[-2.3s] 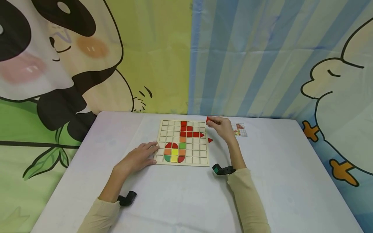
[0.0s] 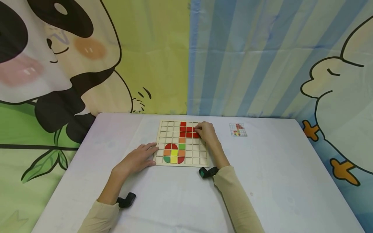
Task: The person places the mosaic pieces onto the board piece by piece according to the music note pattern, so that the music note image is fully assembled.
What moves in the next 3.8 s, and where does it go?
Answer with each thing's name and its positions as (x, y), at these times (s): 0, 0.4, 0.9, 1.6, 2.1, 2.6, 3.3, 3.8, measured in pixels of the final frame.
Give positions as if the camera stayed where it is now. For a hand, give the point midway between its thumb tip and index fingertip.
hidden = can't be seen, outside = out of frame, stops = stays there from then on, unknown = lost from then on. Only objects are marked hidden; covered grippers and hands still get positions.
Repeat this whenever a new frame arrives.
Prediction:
red triangular mosaic piece: (210, 141) (210, 141) (210, 141) (209, 139) (208, 138) (205, 140) (202, 136) (203, 132)
right hand: (193, 130) (199, 128) (209, 140) (208, 141) (206, 140) (205, 140) (201, 140) (201, 132)

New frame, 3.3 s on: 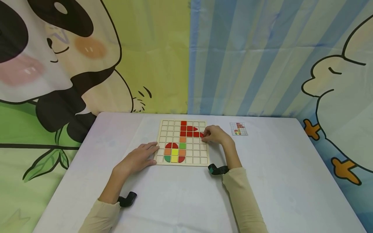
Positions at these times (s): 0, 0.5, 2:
right hand: (202, 139) (202, 131) unknown

